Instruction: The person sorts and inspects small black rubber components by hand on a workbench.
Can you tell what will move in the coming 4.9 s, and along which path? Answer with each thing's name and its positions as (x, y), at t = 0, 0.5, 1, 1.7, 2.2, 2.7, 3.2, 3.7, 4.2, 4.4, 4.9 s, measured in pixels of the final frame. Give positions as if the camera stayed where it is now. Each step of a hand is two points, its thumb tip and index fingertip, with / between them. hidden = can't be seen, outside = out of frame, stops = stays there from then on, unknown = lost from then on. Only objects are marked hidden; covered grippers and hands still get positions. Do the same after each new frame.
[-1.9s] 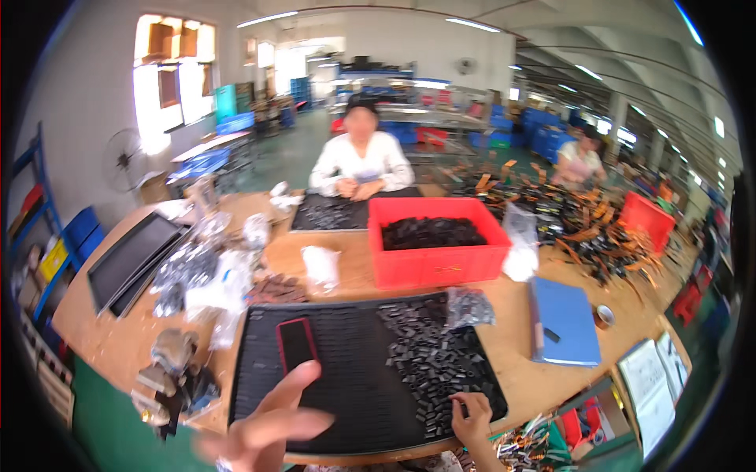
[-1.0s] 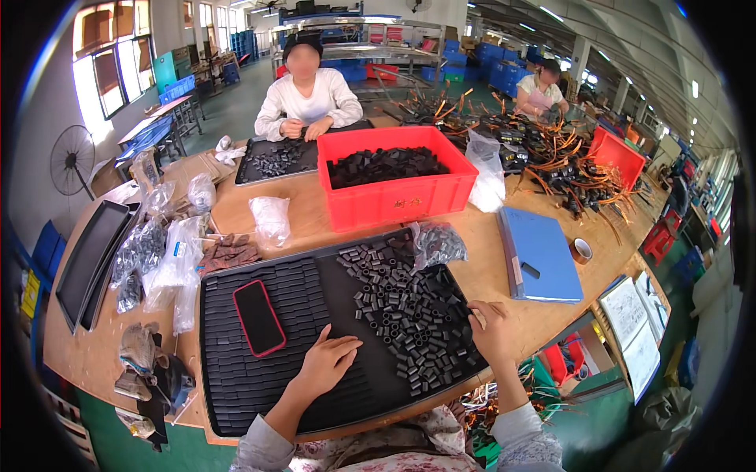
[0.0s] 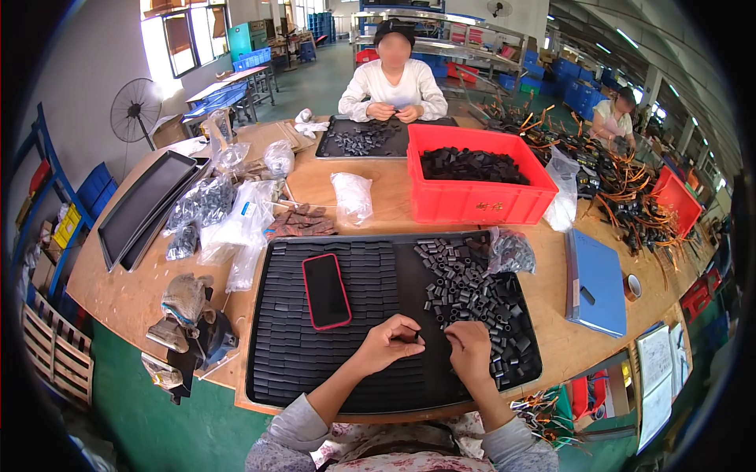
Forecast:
small black rubber sleeve: hidden hidden hidden hidden (417, 339) (435, 348) (425, 331) hidden hidden hidden hidden
small black rubber sleeve: hidden hidden hidden hidden hidden hidden hidden hidden (435, 340) (418, 335) (422, 335)
left hand: (420, 346)/(417, 337) (421, 351)/(422, 343) (425, 337)/(428, 326) (415, 331)/(423, 323) (425, 340)/(418, 341) (432, 360)/(429, 350) (426, 340)/(428, 327) (413, 327)/(420, 318) (431, 347)/(426, 341) (424, 340)/(417, 338) (429, 342)/(428, 331)
right hand: (449, 339)/(449, 331) (427, 346)/(429, 336) (467, 335)/(470, 327) (514, 329)/(519, 314) (449, 352)/(452, 343) (439, 347)/(442, 343) (472, 334)/(475, 325) (511, 321)/(511, 312) (442, 352)/(446, 338) (435, 386)/(434, 369) (429, 377)/(430, 364)

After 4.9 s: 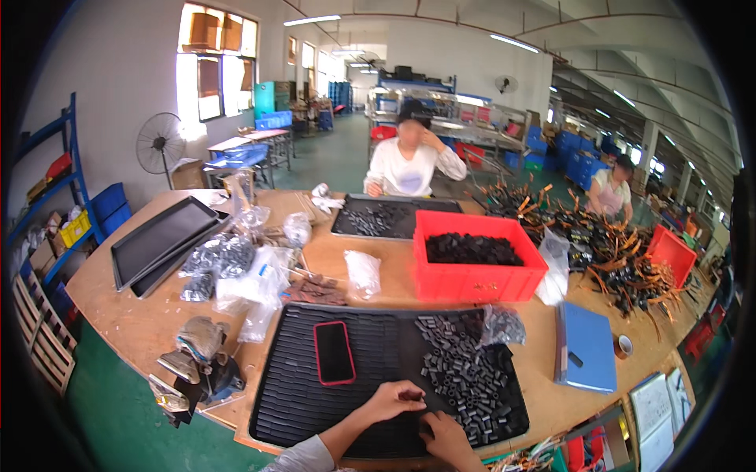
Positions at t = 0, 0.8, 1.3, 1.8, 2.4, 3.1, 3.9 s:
small black rubber sleeve: (418, 398) (429, 408) (420, 379) hidden hidden hidden hidden
small black rubber sleeve: hidden hidden hidden hidden (467, 396) (427, 398) (429, 394)
left hand: (424, 404)/(423, 395) (424, 419)/(427, 412) (415, 386)/(422, 379) (403, 386)/(411, 381) (434, 406)/(433, 394) (427, 403)/(427, 397) (424, 397)/(429, 393)
right hand: (422, 434)/(423, 423) (435, 410)/(436, 404) (455, 406)/(456, 401) (494, 392)/(502, 377) (471, 401)/(475, 390) (448, 399)/(451, 393) (436, 396)/(437, 386)

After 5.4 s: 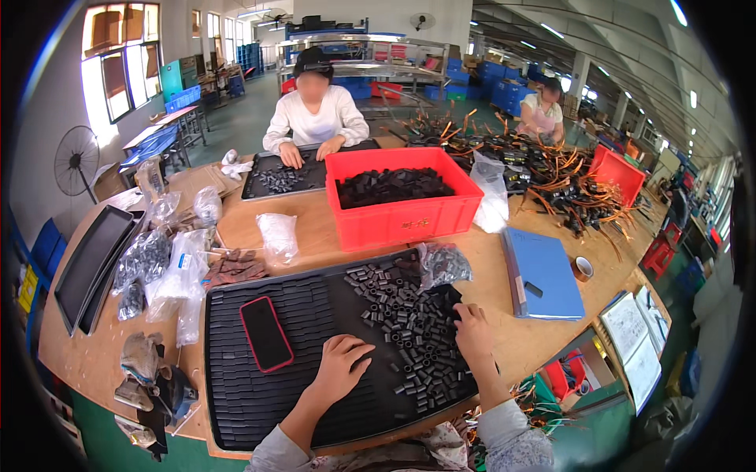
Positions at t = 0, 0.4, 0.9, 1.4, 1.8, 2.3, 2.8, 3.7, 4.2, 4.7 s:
small black rubber sleeve: hidden (432, 345) (373, 355) (384, 364) (368, 335) hidden hidden hidden hidden hidden
small black rubber sleeve: hidden hidden hidden hidden hidden (444, 324) (367, 352) (376, 364) (358, 327) hidden
left hand: (370, 360)/(374, 347) (385, 363)/(385, 352) (376, 357)/(370, 353) (385, 374)/(386, 365) (366, 341)/(369, 330) (343, 342)/(347, 332) (369, 356)/(363, 356) (378, 376)/(377, 368) (354, 335)/(359, 322) (351, 332)/(358, 322)
right hand: (464, 322)/(462, 312) (435, 347)/(433, 341) (398, 374)/(393, 367) (391, 365)/(391, 362) (440, 329)/(440, 317) (444, 330)/(448, 319) (389, 364)/(390, 350) (384, 365)/(381, 356) (409, 362)/(412, 354) (432, 365)/(432, 360)

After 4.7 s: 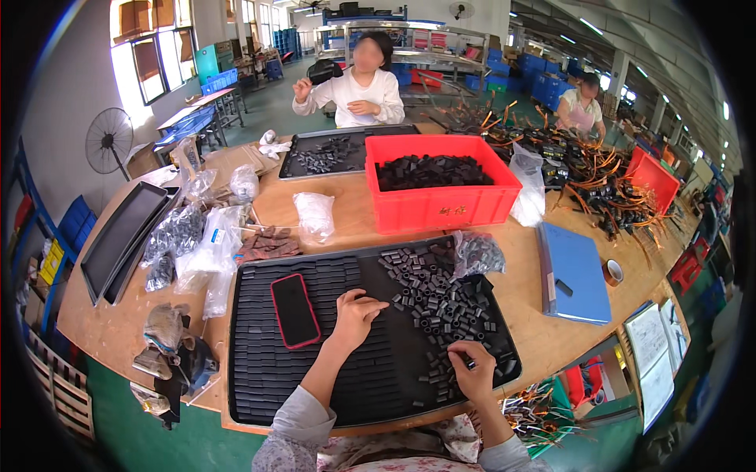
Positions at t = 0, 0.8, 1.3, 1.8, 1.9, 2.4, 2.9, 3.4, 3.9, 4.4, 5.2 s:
left hand: (377, 314)/(385, 304) (387, 326)/(390, 317) (413, 340)/(410, 337) (416, 351)/(416, 340) (418, 355)/(417, 345) (419, 355)/(421, 346) (408, 335)/(415, 324) (381, 303)/(391, 293) (374, 317)/(384, 303) (373, 318)/(381, 307) (408, 331)/(406, 318)
right hand: (454, 353)/(455, 348) (489, 309)/(484, 297) (428, 346)/(429, 332) (430, 346)/(435, 341) (430, 340)/(436, 337) (425, 350)/(426, 344) (430, 357)/(434, 351) (418, 366)/(421, 362) (418, 367)/(419, 363) (418, 366)/(418, 361) (442, 323)/(442, 312)

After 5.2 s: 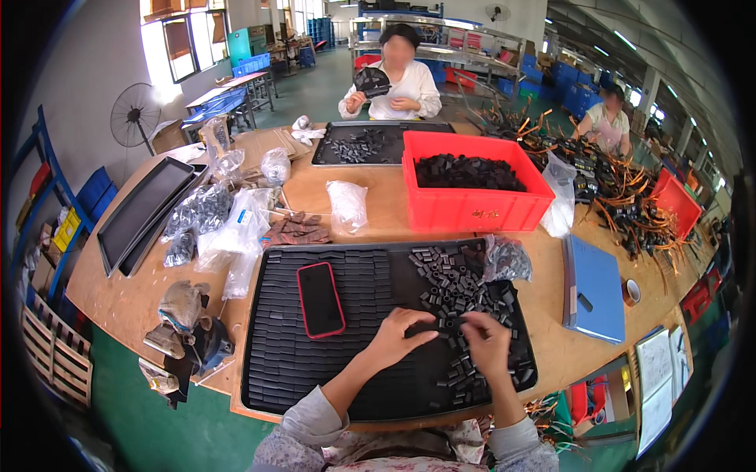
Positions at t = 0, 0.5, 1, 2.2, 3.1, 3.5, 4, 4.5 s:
small black rubber sleeve: (461, 322) (418, 332) (423, 328) hidden hidden hidden hidden hidden
left hand: (432, 333)/(432, 319) (422, 329)/(411, 335) (424, 336)/(425, 325) (397, 303)/(405, 293) (432, 337)/(434, 329) (431, 337)/(434, 331) (430, 336)/(434, 331) (433, 331)/(431, 323)
right hand: (466, 327)/(468, 316) (449, 347)/(444, 336) (447, 343)/(445, 335) (499, 321)/(501, 313) (486, 313)/(493, 297) (485, 308)/(492, 292) (482, 308)/(486, 300) (445, 321)/(449, 317)

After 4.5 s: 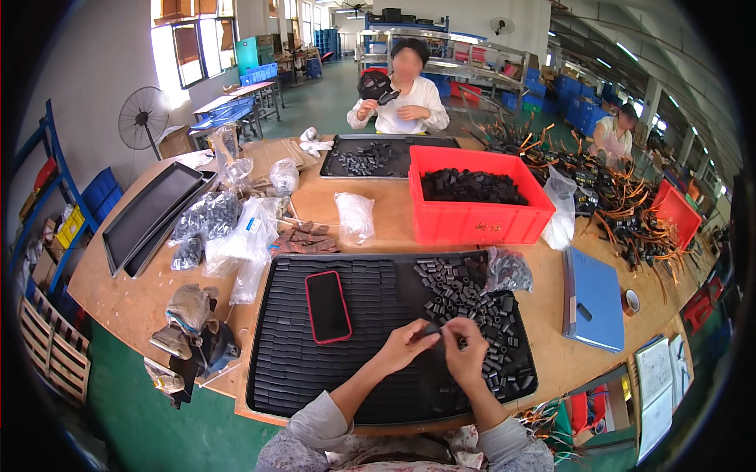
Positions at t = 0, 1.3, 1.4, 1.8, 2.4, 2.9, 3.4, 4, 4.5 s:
small black rubber sleeve: (437, 330) (423, 331) (421, 331) (412, 302) hidden hidden hidden hidden hidden
left hand: (435, 338)/(433, 331) (424, 341)/(420, 338) (423, 343)/(420, 338) (409, 306)/(414, 295) (399, 308)/(406, 295) (371, 327)/(377, 307) (351, 337)/(363, 322) (412, 339)/(408, 340) (411, 335)/(414, 331)
right hand: (447, 329)/(451, 325) (429, 326)/(433, 321) (426, 331)/(427, 326) (487, 302)/(490, 294) (495, 315)/(499, 305) (504, 306)/(503, 298) (507, 305)/(507, 299) (419, 336)/(419, 329) (425, 316)/(425, 313)

